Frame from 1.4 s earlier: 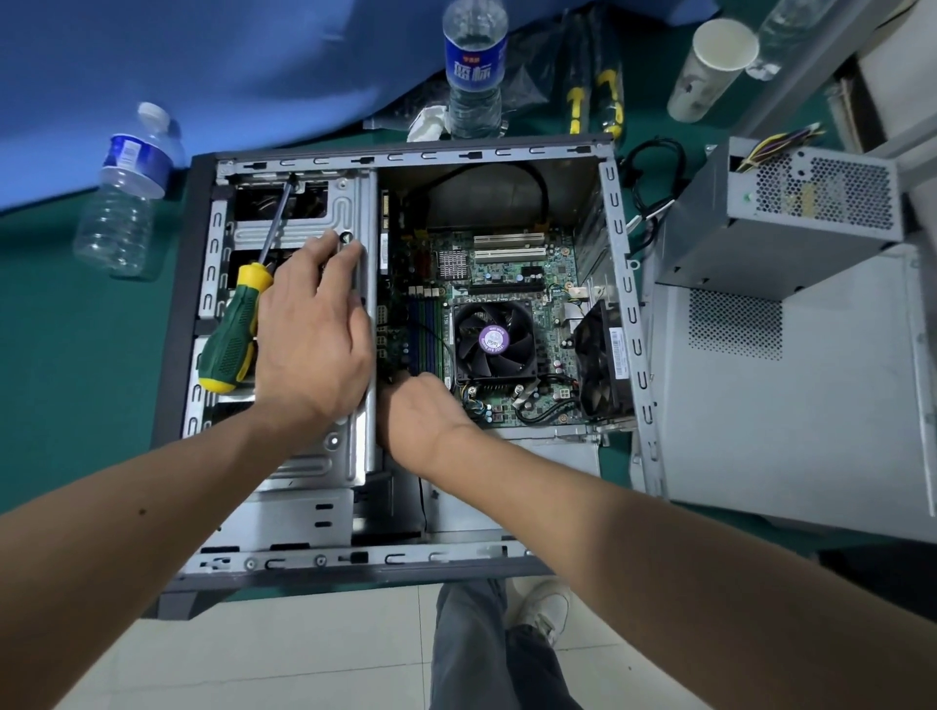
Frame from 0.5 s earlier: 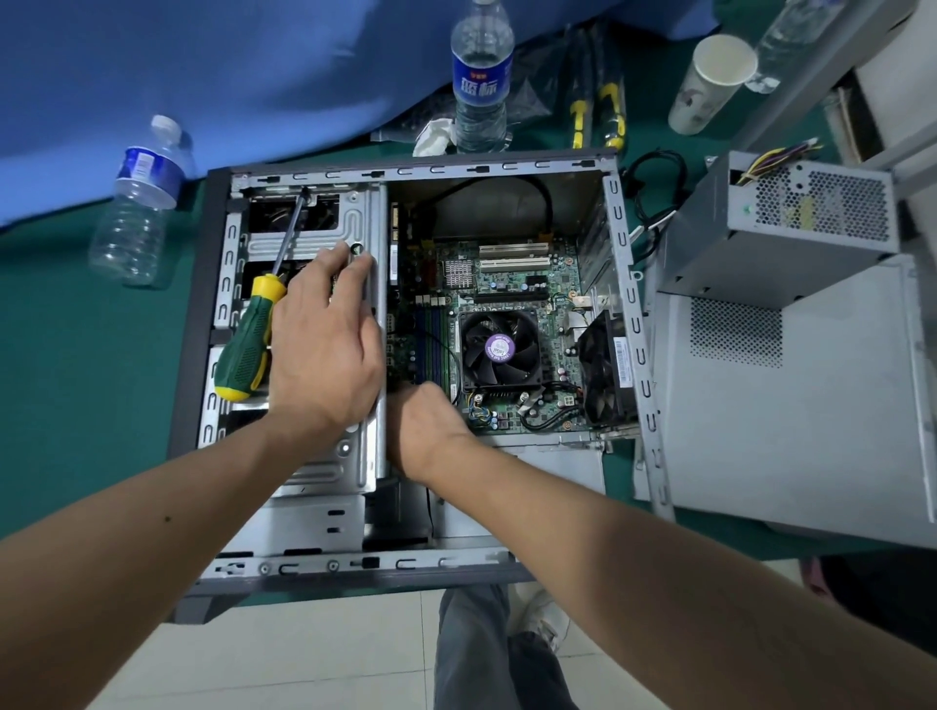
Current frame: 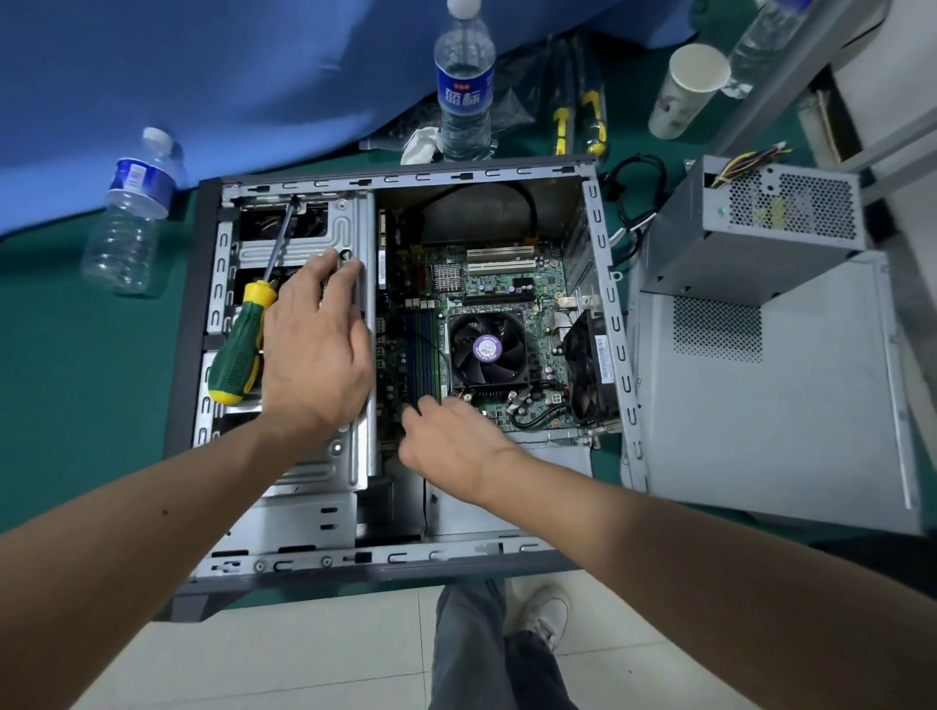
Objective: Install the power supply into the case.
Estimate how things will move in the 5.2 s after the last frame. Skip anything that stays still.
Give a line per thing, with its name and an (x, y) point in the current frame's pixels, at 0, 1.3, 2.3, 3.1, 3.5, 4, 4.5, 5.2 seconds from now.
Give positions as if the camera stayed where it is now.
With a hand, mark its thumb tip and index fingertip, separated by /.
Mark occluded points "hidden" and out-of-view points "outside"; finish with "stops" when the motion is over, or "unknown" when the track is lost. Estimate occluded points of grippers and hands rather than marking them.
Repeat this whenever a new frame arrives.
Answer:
black SATA data cable with white tag: (632, 227) (632, 227) (632, 227) (626, 190) (660, 133) outside outside hidden
black multi-connector SATA power cable: (638, 173) (638, 173) (638, 173) (643, 161) (608, 132) outside hidden hidden
left hand: (352, 312)/(348, 259) (353, 317)/(351, 268) (404, 211)/(375, 162) (392, 211)/(375, 161) (390, 214)/(375, 161) (421, 202)/(384, 154) outside outside
right hand: (433, 435)/(416, 443) (438, 371)/(416, 349) (574, 268)/(559, 224) (619, 246)/(613, 236) (647, 130)/(623, 117) outside unknown

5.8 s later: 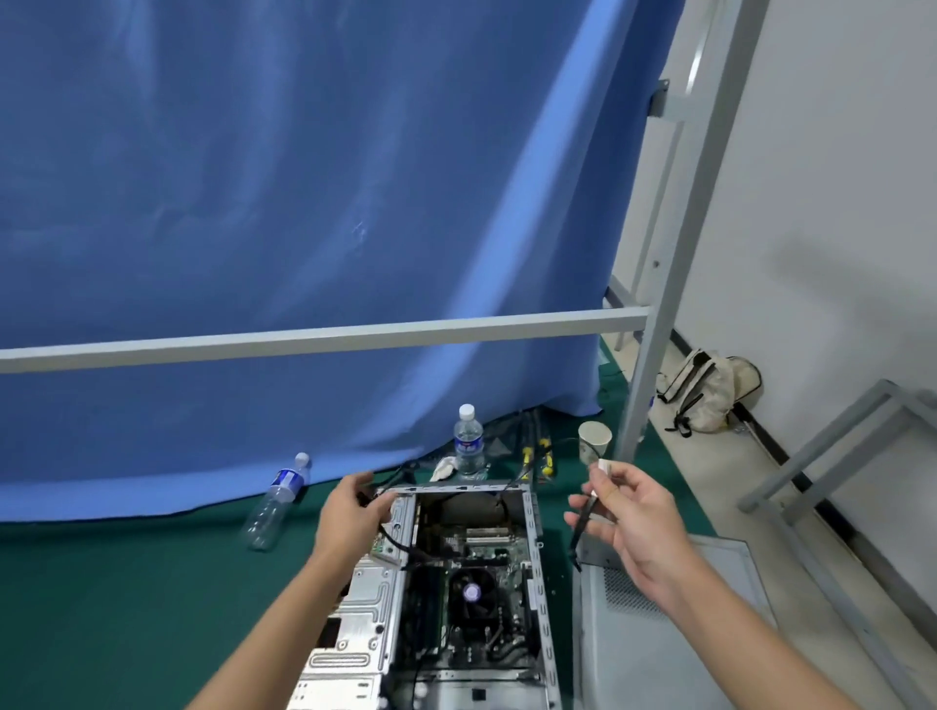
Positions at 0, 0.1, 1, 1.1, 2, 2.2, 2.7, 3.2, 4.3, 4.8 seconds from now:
black SATA data cable with white tag: (586, 505) (566, 508) (475, 509) (478, 510) (450, 466) (447, 468) (449, 510) (446, 501) (509, 566) (457, 531)
black multi-connector SATA power cable: (388, 527) (364, 553) (320, 621) (322, 562) stops
left hand: (393, 491)/(377, 475) (369, 512)/(354, 495) (376, 533)/(372, 510) (401, 499)/(409, 495) (441, 464)/(447, 460) (426, 466)/(422, 457) (425, 473)/(419, 464) (432, 465)/(436, 439) (397, 553)/(395, 530) (364, 487)/(341, 473)
right hand: (591, 471)/(588, 474) (568, 486)/(564, 491) (482, 481)/(479, 483) (482, 481)/(479, 481) (442, 468)/(442, 461) (470, 465)/(462, 463) (463, 459)/(459, 455) (462, 464)/(458, 457) (508, 511)/(505, 501) (462, 502)/(457, 494)

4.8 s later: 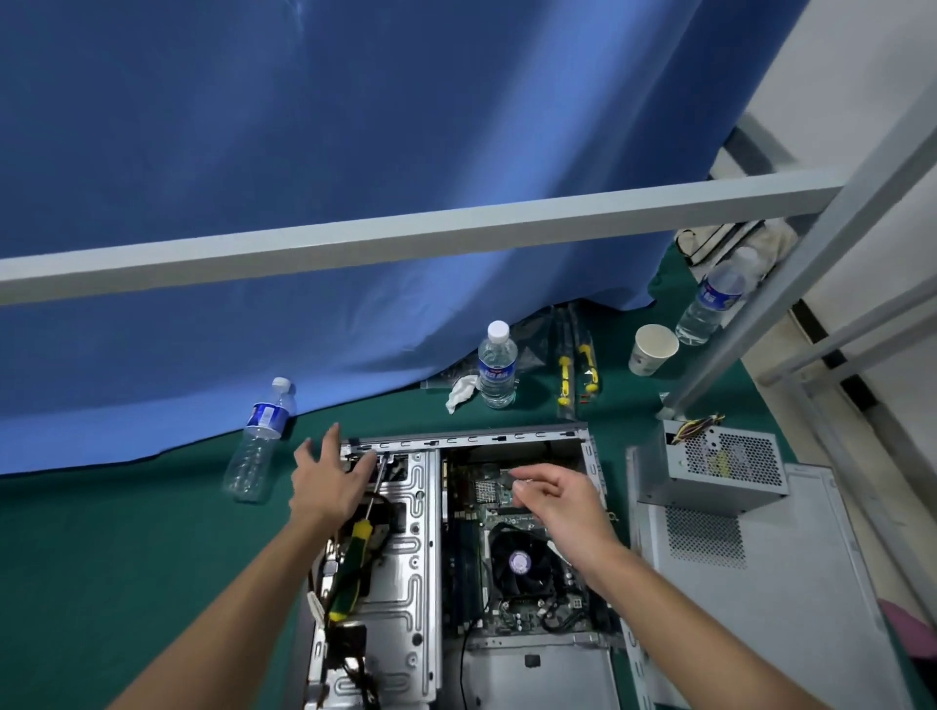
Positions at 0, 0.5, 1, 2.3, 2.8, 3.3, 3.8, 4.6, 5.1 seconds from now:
black SATA data cable with white tag: (515, 530) (475, 474) (456, 481) (454, 483) (454, 484) (501, 497) (503, 503) stops
left hand: (371, 451)/(336, 427) (366, 422)/(355, 444) stops
right hand: (516, 484)/(509, 474) (473, 473)/(466, 465) (458, 478)/(451, 473) (457, 480)/(448, 477) (454, 481)/(446, 478) (497, 494)/(493, 481) (511, 488)/(496, 475) (485, 519)/(488, 516) (498, 501)/(479, 493)

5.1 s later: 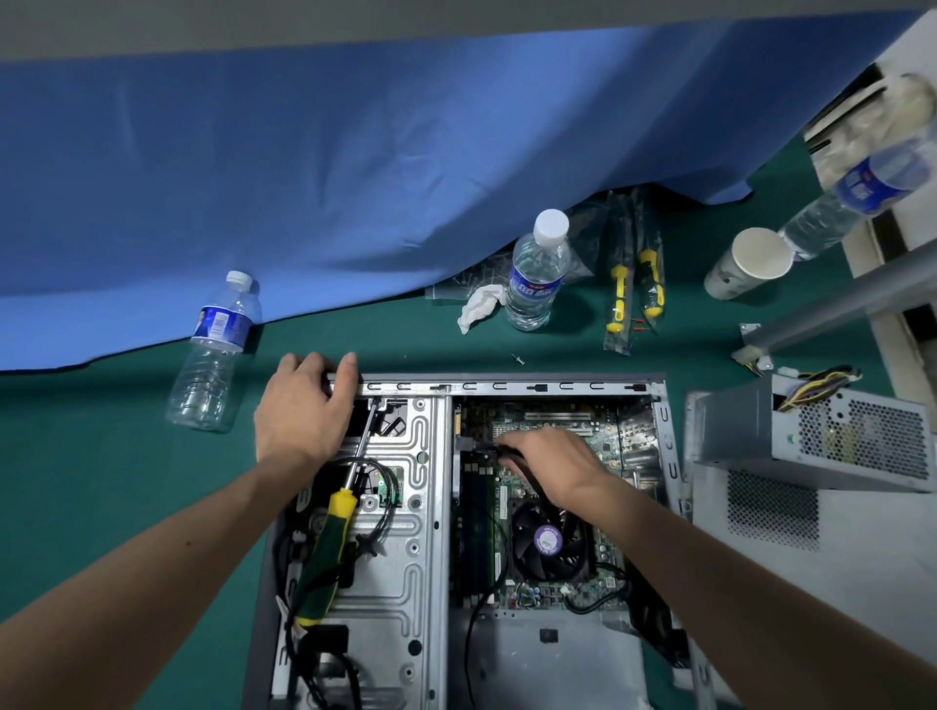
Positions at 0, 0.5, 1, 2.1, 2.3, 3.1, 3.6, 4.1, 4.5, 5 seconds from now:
black SATA data cable with white tag: (524, 468) (517, 469) (519, 465) (520, 465) (520, 464) (521, 463) (519, 457) (479, 445) (498, 448) (510, 459)
right hand: (522, 458)/(496, 444) (527, 450)/(478, 425) (499, 446)/(502, 435) (498, 446)/(497, 442) (506, 445)/(498, 441) (484, 438)/(494, 453) (499, 417)/(501, 438) (465, 433)/(467, 459) (485, 432)/(479, 425) (492, 427)/(497, 430)

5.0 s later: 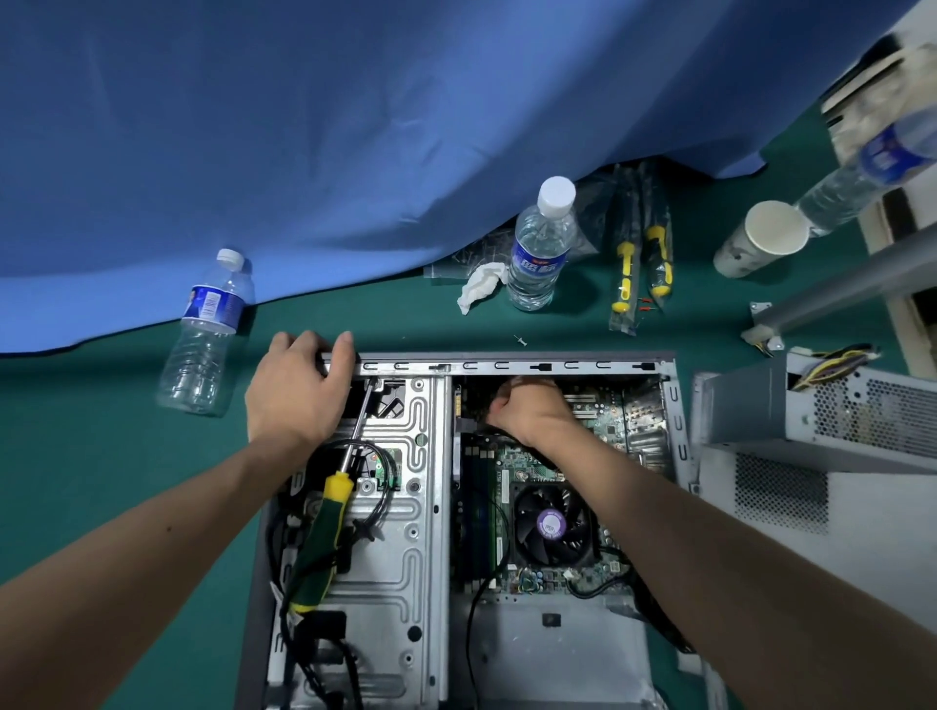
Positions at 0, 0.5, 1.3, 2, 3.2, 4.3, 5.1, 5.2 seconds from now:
black SATA data cable with white tag: (512, 442) (538, 437) (548, 430) stops
black multi-connector SATA power cable: (310, 568) (310, 568) (334, 569) (430, 416) (663, 371) (753, 321) (755, 476) (773, 490)
left hand: (343, 331)/(329, 357) (348, 335)/(332, 350) (318, 546)/(314, 545) (363, 518)/(392, 498) (336, 599)/(376, 628) (540, 575)/(607, 564) (659, 656)/(738, 639) (671, 680)/(699, 602)
right hand: (494, 409)/(498, 412) (534, 467)/(551, 437) (594, 615)/(609, 534) outside/(466, 615) (933, 608)/(838, 591) (915, 653)/outside outside outside

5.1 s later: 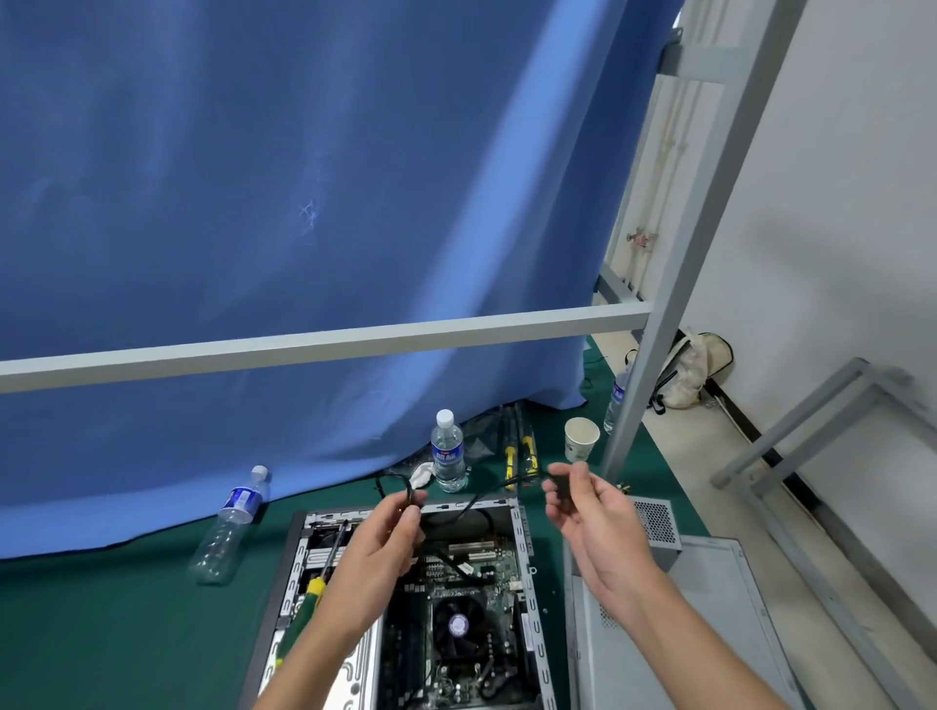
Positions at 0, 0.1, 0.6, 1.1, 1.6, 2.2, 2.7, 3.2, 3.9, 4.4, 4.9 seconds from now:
black multi-connector SATA power cable: (480, 493) (492, 502) (546, 514) (522, 511) (520, 522) (511, 559) (517, 652) (518, 680) outside (483, 689) (479, 597)
left hand: (416, 509)/(434, 500) (428, 531)/(435, 506) (445, 591)/(484, 572) (395, 604)/(446, 580) (430, 612)/(464, 597) (395, 590)/(380, 548) (414, 574)/(422, 564) (413, 584)/(426, 597) (413, 614)/(413, 628) (412, 651)/(411, 630) (412, 654)/(414, 571)
right hand: (568, 470)/(547, 472) (561, 485)/(557, 472) (617, 480)/(613, 476) (619, 477)/(615, 463) (604, 446)/(589, 436) (582, 463)/(573, 445) (589, 458)/(573, 460) (562, 484)/(556, 488) (533, 531)/(529, 514) (503, 534)/(494, 515) (457, 511)/(455, 491)

